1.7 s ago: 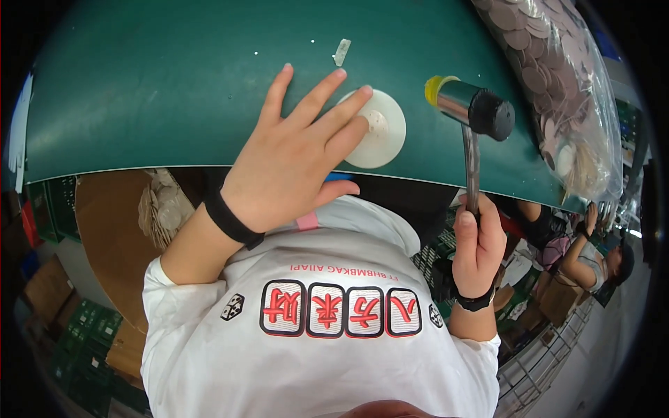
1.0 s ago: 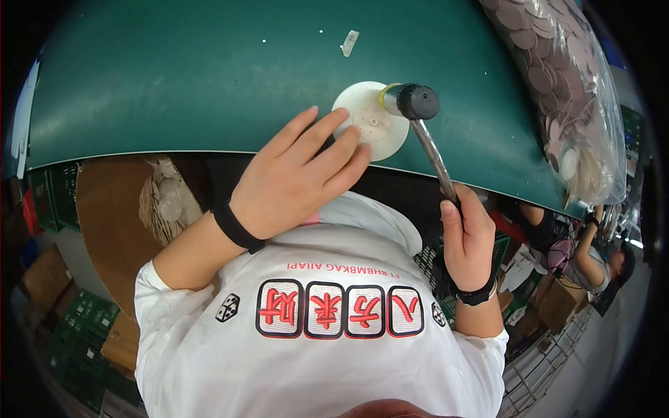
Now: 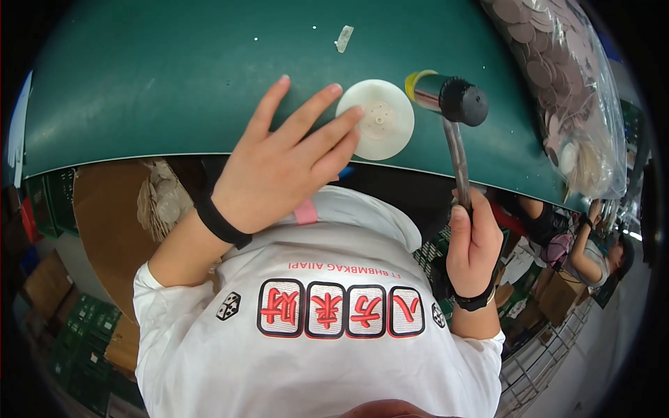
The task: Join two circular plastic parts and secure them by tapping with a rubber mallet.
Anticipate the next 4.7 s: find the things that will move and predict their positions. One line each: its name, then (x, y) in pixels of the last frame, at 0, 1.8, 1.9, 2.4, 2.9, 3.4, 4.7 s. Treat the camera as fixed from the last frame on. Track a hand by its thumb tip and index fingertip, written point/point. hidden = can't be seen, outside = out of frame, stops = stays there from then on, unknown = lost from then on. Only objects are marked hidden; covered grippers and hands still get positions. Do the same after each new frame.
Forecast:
rubber mallet: (453, 134) (468, 117) (467, 114) (439, 108) (434, 111) (426, 110) (450, 117)
white disc with pink center: (375, 119) (332, 74) (325, 66) (322, 86) (335, 89) (343, 79) (349, 115)
left hand: (327, 159)/(344, 136) (318, 110)/(309, 73) (311, 101)/(300, 67) (292, 107)/(268, 73) (318, 120)/(302, 38) (334, 136)/(322, 45) (340, 101)/(314, 111)
right hand: (453, 208)/(458, 190) (457, 195)/(453, 176) (456, 194)/(451, 174) (439, 187)/(434, 167) (432, 187)/(429, 169) (427, 186)/(426, 166) (442, 193)/(440, 173)

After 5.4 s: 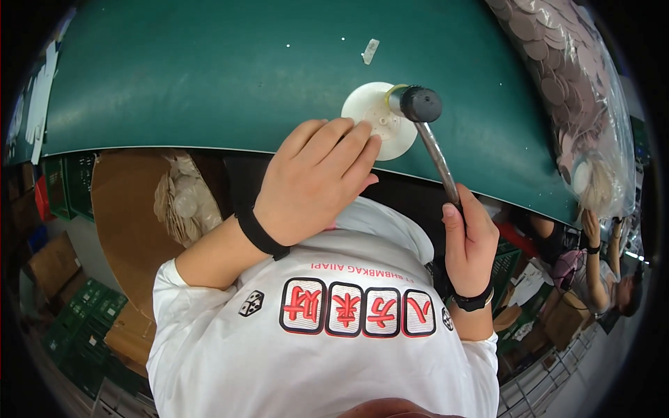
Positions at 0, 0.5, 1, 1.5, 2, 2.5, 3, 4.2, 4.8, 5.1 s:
rubber mallet: (428, 136) (449, 136) (433, 134) (429, 128) (431, 134) (481, 126) (457, 125) stops
white disc with pink center: (379, 121) (382, 121) (380, 121) (381, 120) (381, 121) (375, 145) (335, 66) (398, 139) (462, 159) (543, 192)
left hand: (362, 177)/(375, 143) (356, 176)/(373, 144) (353, 173)/(372, 143) (346, 175)/(368, 141) (345, 175)/(367, 142) (340, 176)/(368, 153) (302, 80)/(285, 48) (349, 108)/(367, 96) (377, 160)/(397, 136) (352, 183)/(372, 169)
right hand: (448, 208)/(454, 188) (453, 207)/(461, 186) (452, 206)/(458, 184) (453, 206)/(460, 182) (446, 205)/(452, 182) (470, 202)/(472, 184) (480, 184)/(490, 169) (419, 192)/(438, 151) (463, 193)/(479, 185) (541, 209)/(550, 207)

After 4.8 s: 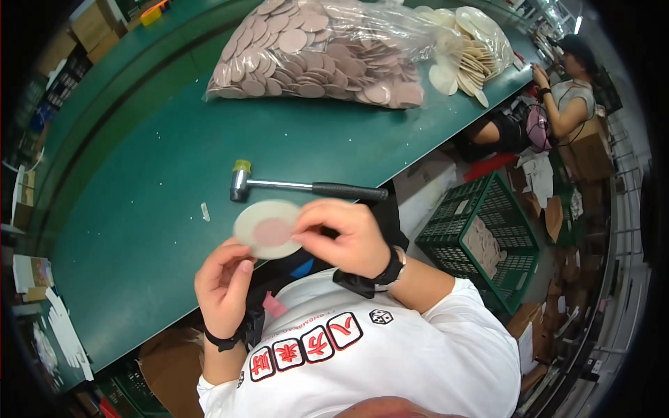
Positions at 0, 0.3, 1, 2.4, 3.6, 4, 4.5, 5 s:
white disc with pink center: (270, 229) (383, 154) (417, 146) (458, 109) stops
bunch of loose pink discs: hidden hidden hidden hidden (414, 96) (408, 92) (389, 97) (389, 100)
left hand: (246, 267)/(240, 249) (249, 287)/(250, 272) unknown
right hand: (302, 238)/(301, 225) (400, 162)/(409, 149) (428, 165)/(434, 159) (375, 92)/(370, 87) (415, 120)/(433, 102) (388, 120)/(418, 91) (374, 120)/(405, 90) (384, 128)/(408, 93)

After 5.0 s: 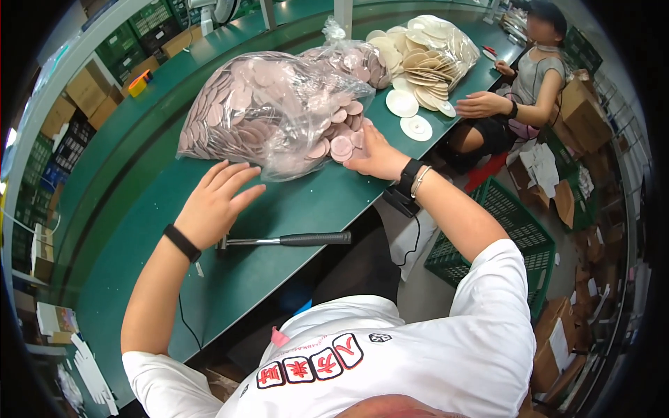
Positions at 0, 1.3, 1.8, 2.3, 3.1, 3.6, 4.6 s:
white disc with pink center: (416, 127) (411, 145) (367, 175) (187, 306) (124, 301) (120, 306) (120, 306)
white plastic disc: hidden hidden hidden hidden hidden (275, 268) (240, 289)
bunch of loose pink discs: (343, 137) (352, 148) stops
left hand: (233, 206)/(258, 189) (254, 348)/(253, 333) (244, 327)/(240, 305) (181, 311)/(176, 294) (118, 303)/(109, 296) (263, 287)/(262, 251) (232, 316)/(239, 301)
right hand: (345, 165)/(367, 123) (413, 163)/(416, 141) (391, 177)/(385, 163) (298, 272)/(288, 263) (416, 99)/(417, 93) (308, 254)/(303, 249) (337, 202)/(326, 192)

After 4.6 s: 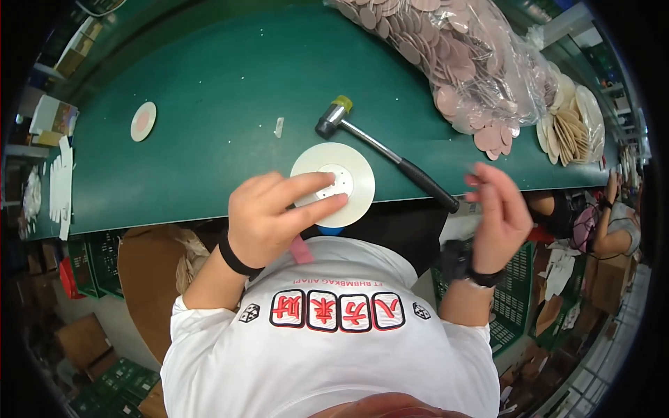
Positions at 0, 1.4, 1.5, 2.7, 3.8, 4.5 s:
white plastic disc: (332, 185) (324, 206) (324, 206) (314, 224) (314, 234) (314, 232)
left hand: (298, 208)/(324, 198) (314, 220)/(307, 203) (314, 221)/(305, 204) (311, 237)/(292, 216) (303, 248)/(293, 234) (297, 238)/(294, 225)
right hand: (490, 183)/(486, 166) (339, 217)/(348, 209) (338, 218)/(347, 210) (329, 236)/(338, 229) (332, 235)/(350, 235) (331, 237)/(339, 220)

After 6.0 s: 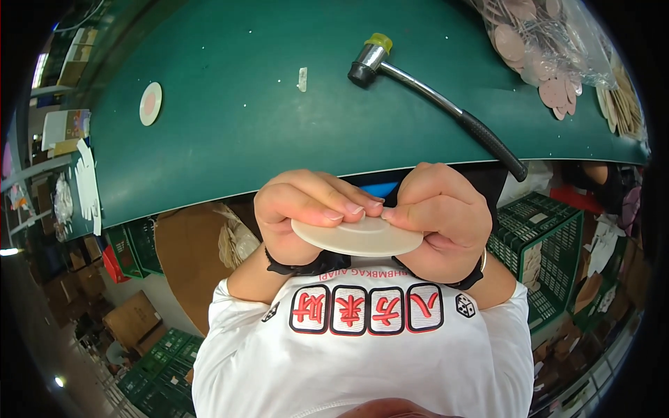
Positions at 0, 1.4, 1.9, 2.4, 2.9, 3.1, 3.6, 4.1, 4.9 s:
rubber mallet: (432, 94) (432, 94) (432, 94) (432, 94) (429, 91) (428, 84) (419, 124) (416, 129) (421, 124)
white plastic disc: (358, 234) (367, 154) (352, 167) (333, 142) (340, 141) (344, 139) (350, 125) stops
small pink disc: hidden (367, 157) (351, 173) hidden hidden hidden hidden hidden hidden
left hand: (338, 236)/(333, 221) (364, 171)/(351, 136) (338, 178)/(330, 157) (314, 165)/(322, 146) (343, 199)/(339, 154) (352, 203)/(344, 152) (359, 182)/(350, 137) (357, 176)/(348, 141) (364, 185)/(345, 142)
right hand: (382, 226)/(392, 222) (377, 169)/(378, 160) (369, 183)/(366, 170) (384, 157)/(356, 132) (483, 133)/(484, 108) (490, 129)/(490, 108) (464, 193)/(466, 197) (456, 193)/(466, 186) (460, 193)/(469, 189)

